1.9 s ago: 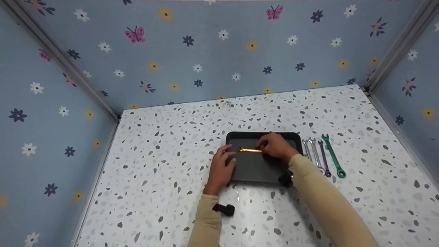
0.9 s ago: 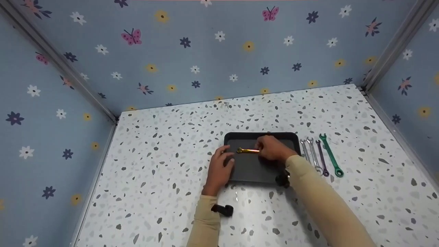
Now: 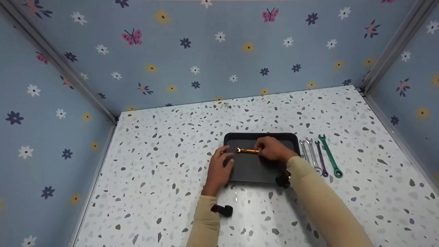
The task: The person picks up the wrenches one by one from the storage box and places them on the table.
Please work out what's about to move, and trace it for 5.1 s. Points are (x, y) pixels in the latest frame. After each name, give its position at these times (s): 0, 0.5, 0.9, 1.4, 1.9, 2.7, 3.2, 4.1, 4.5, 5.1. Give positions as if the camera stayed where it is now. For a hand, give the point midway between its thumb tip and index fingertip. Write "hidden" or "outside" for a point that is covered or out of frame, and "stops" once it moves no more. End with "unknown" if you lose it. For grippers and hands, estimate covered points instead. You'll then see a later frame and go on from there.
gold wrench: (258, 152) (257, 151) (258, 150) (258, 148) (257, 146) (262, 143) (271, 142) (287, 144) (292, 145) (305, 144)
right hand: (253, 148) (253, 148) (253, 147) (253, 145) (253, 144) (259, 140) (266, 138) (282, 140) (287, 141) (300, 140)

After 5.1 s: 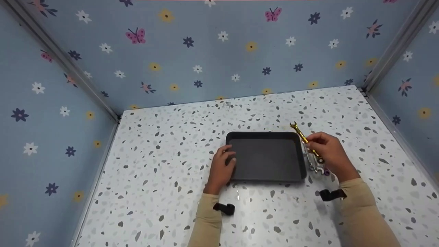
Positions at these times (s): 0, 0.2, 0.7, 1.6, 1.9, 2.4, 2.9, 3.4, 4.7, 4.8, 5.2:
gold wrench: (307, 143) (311, 143) (318, 144) (330, 147) (334, 148) (341, 149) (347, 152) (349, 152) (345, 156) stops
right hand: (301, 138) (305, 139) (312, 139) (323, 143) (326, 143) (333, 144) (339, 147) (341, 148) (340, 152) stops

